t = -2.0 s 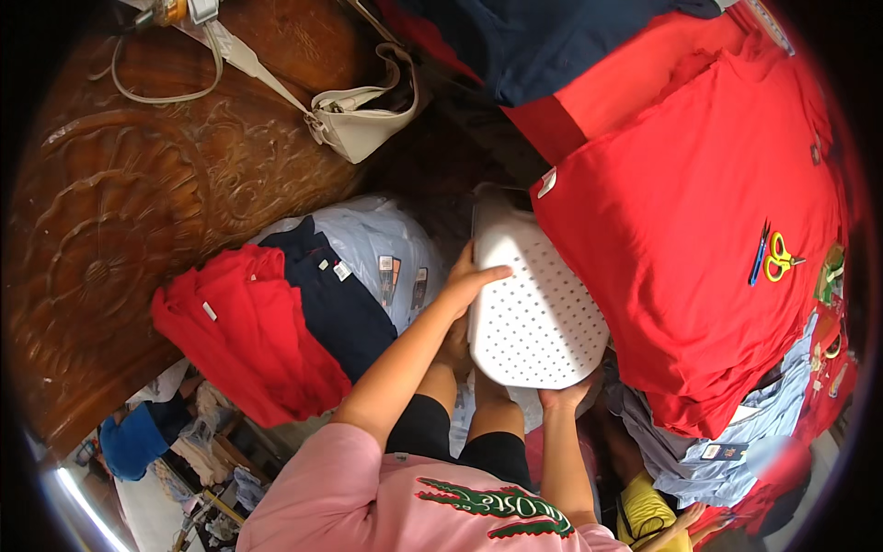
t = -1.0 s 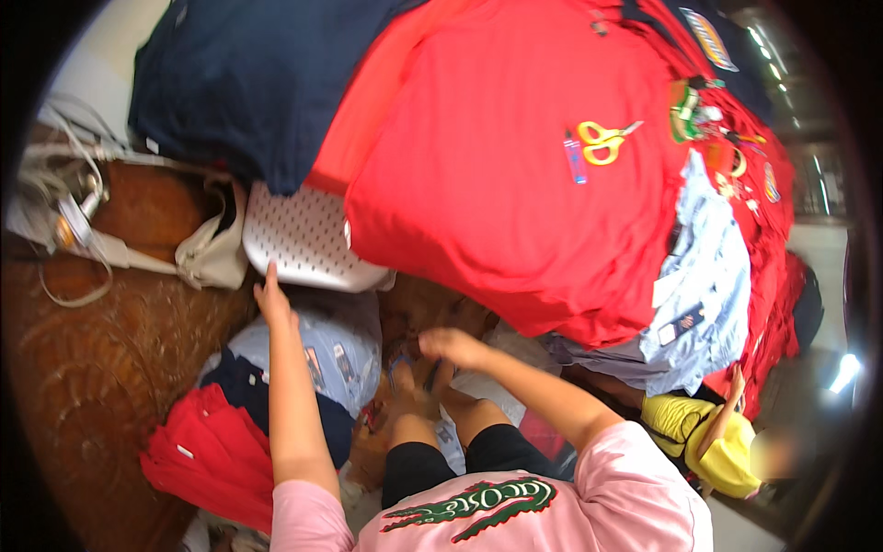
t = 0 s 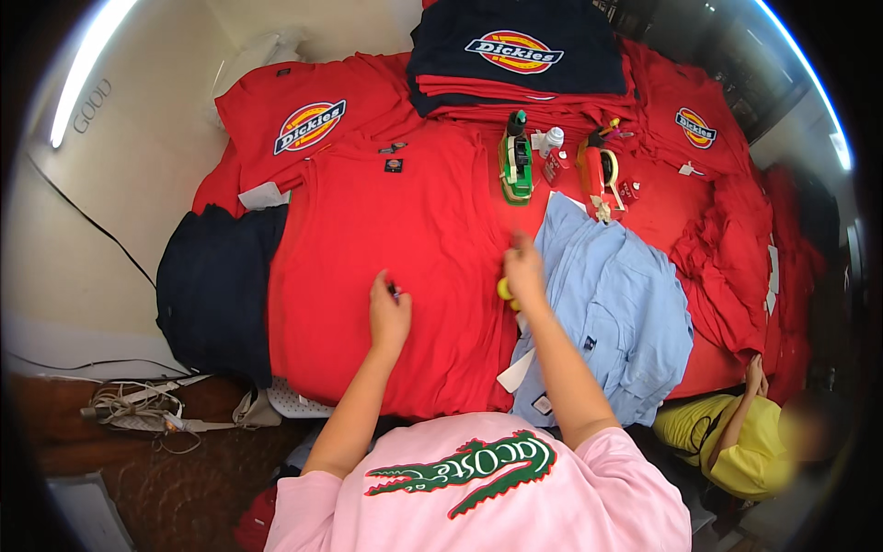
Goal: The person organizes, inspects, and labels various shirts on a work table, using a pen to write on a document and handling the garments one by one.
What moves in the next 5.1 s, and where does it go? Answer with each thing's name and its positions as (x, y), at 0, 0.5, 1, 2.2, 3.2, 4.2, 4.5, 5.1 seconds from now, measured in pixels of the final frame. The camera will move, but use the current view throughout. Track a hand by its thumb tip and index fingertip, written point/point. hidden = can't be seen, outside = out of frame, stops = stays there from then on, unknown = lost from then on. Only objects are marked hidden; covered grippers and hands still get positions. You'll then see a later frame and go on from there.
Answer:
yellow-handled scissors: (508, 287) (537, 251) stops
blue thread snips: (395, 290) (523, 228) stops
stack of plain red shirts: (393, 269) (393, 269) (404, 277) (392, 319) (348, 337) (389, 314) (387, 309) (383, 298)
left hand: (406, 293)/(387, 269) (538, 235)/(520, 206) (303, 292)/(284, 284) (277, 338)/(278, 315) (103, 346)/(115, 316) (299, 373)/(298, 354) (294, 330)/(283, 316) (360, 241)/(352, 203)
right hand: (508, 250)/(517, 232) (559, 237)/(575, 219) (487, 295)/(525, 277) (500, 319)/(488, 310) (566, 395)/(563, 267) (478, 402)/(489, 380) (485, 365)/(516, 343) (435, 217)/(446, 187)

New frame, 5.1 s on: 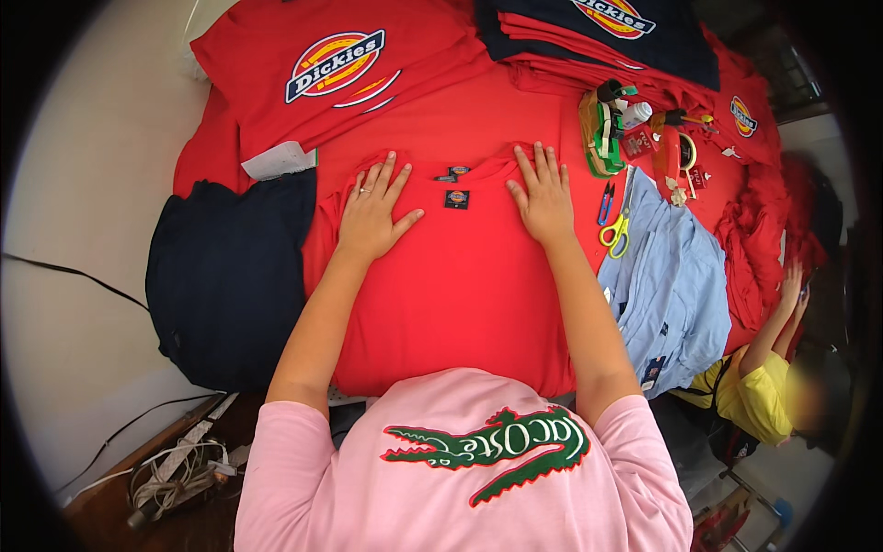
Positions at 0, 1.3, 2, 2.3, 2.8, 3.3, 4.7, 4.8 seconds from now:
stack of plain red shirts: (448, 276) (470, 275) (471, 283) (471, 281) (463, 276) (475, 274) (464, 274) (464, 274)
left hand: (421, 212)/(409, 165) (396, 269)/(388, 233) (360, 273)/(330, 247) (358, 265)/(321, 247) (372, 234)/(338, 219) (379, 142)/(347, 119) (395, 331)/(392, 319) (415, 356)/(416, 348)
right hand: (511, 184)/(524, 149) (503, 320)/(528, 285) (540, 305)/(572, 282) (538, 303)/(574, 282) (549, 285)/(574, 272) (584, 186)/(598, 171) (529, 337)/(533, 327) (514, 340)/(517, 333)

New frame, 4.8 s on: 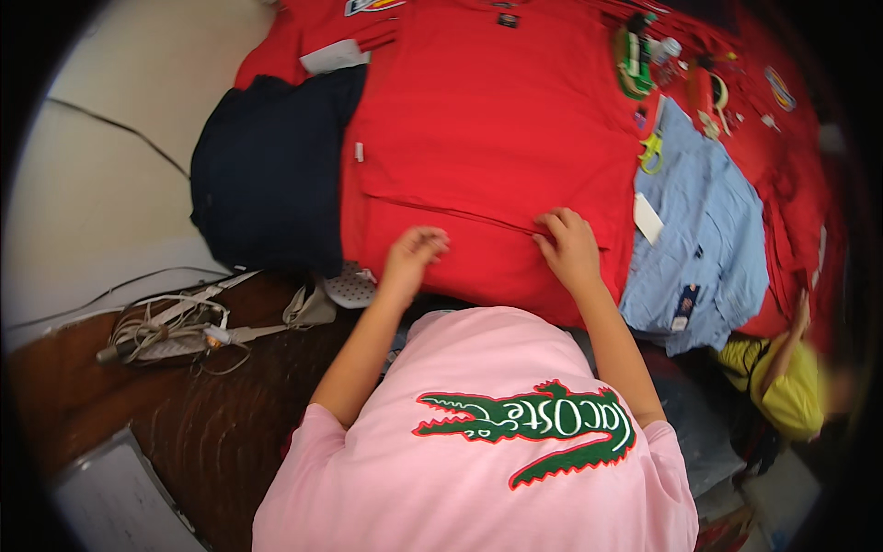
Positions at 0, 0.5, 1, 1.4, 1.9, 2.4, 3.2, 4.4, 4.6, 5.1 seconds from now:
stack of plain red shirts: (490, 152) (496, 143) (512, 143) (650, 127) stops
stack of light blue shirts: (697, 235) (697, 235) (697, 235) (686, 234) (715, 258) (733, 276) (730, 266) stops
left hand: (438, 239)/(441, 233) (481, 227)/(498, 229) (407, 172)/(421, 171) (564, 253)/(557, 257) (677, 284)/(686, 297) (697, 308)/(706, 319) (700, 283)/(710, 303) (700, 295)/(704, 302) (696, 285)/(701, 297) (700, 288)/(713, 305)
right hand: (541, 233)/(545, 224) (545, 217)/(547, 216) (675, 275)/(679, 271) (686, 325)/(692, 328) (691, 333)/(696, 330) (688, 342)/(690, 344) (677, 328)/(680, 330) (701, 321)/(702, 324) stops

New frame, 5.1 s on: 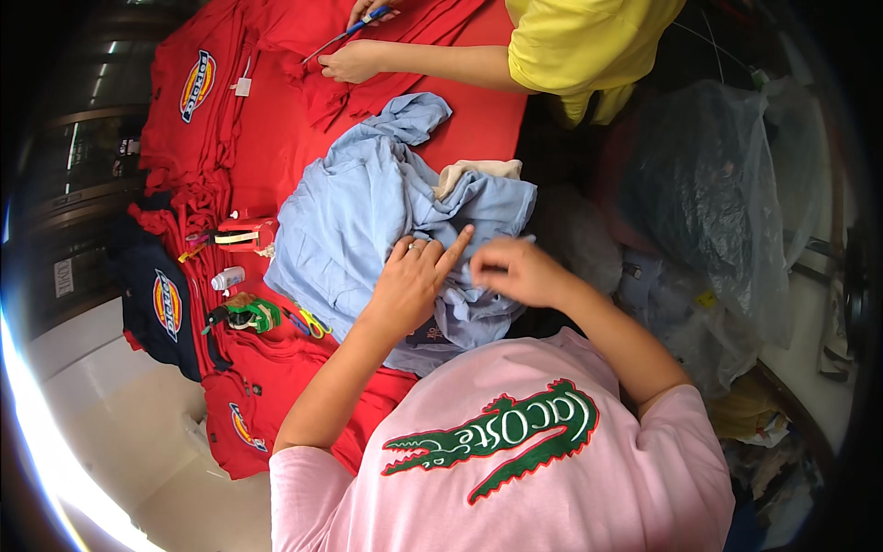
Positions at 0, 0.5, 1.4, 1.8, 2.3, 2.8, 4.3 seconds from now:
stack of light blue shirts: (390, 232) (388, 231) (391, 226) (377, 225) (369, 228) (374, 232) (398, 235)
beige cloth: (477, 171) (477, 171) (477, 171) (477, 171) (477, 171) (441, 216) hidden
left hand: (430, 278)/(457, 242) (440, 282)/(448, 276) (443, 275)/(455, 268) (447, 277)/(456, 266) (438, 283)/(461, 240) (413, 322)/(426, 291) (417, 322)/(376, 329)
right hand: (482, 273)/(485, 268) (489, 239)/(492, 231) (497, 189)/(502, 182) (485, 258)/(492, 253) (479, 282)/(488, 273) (482, 231)/(478, 218) (481, 212)/(479, 149)

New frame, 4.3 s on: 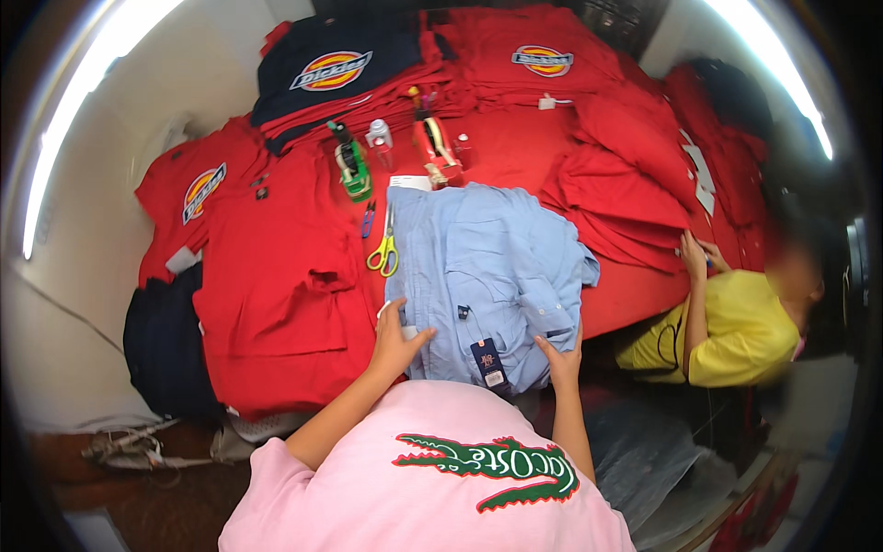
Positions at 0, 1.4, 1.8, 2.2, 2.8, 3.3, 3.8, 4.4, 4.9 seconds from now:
stack of light blue shirts: (483, 283) (515, 252) (504, 244) (514, 245) stops
white handwritten paper slip: (408, 184) (408, 184) (408, 184) (408, 184) (404, 194) (390, 213) stops
ballpoint pen: hidden hidden hidden hidden hidden (442, 100) (445, 100) (461, 101) (431, 175)
left hand: (435, 333)/(405, 299) (354, 299)/(350, 265) (374, 295)/(378, 264) (398, 285)/(400, 250) (408, 267)/(402, 231) (398, 274)/(392, 244) stops
right hand: (537, 338)/(574, 315) (386, 234)/(392, 213) (393, 230)/(392, 206) (423, 223)/(413, 215) (407, 211)/(396, 193) (410, 221)/(410, 215) (437, 111)/(440, 102) (450, 102)/(457, 96) (445, 150)/(433, 154)

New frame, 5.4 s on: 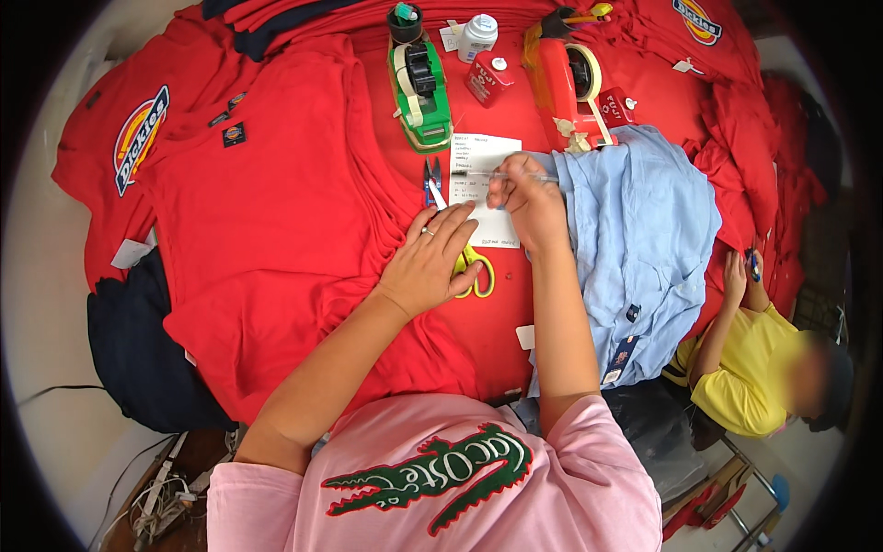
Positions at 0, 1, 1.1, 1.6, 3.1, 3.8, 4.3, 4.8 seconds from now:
ballpoint pen: (502, 175) (515, 238) (515, 237) (505, 224) (484, 172) stops
left hand: (475, 264)/(472, 223) (461, 249)/(461, 232) (462, 249)/(461, 233) (469, 254)/(460, 230) (445, 230)/(433, 229) stops
right hand: (511, 167)/(503, 167) (523, 250)/(507, 241) (528, 242)/(511, 234) (475, 231)/(465, 236) (453, 156)/(465, 161) stops

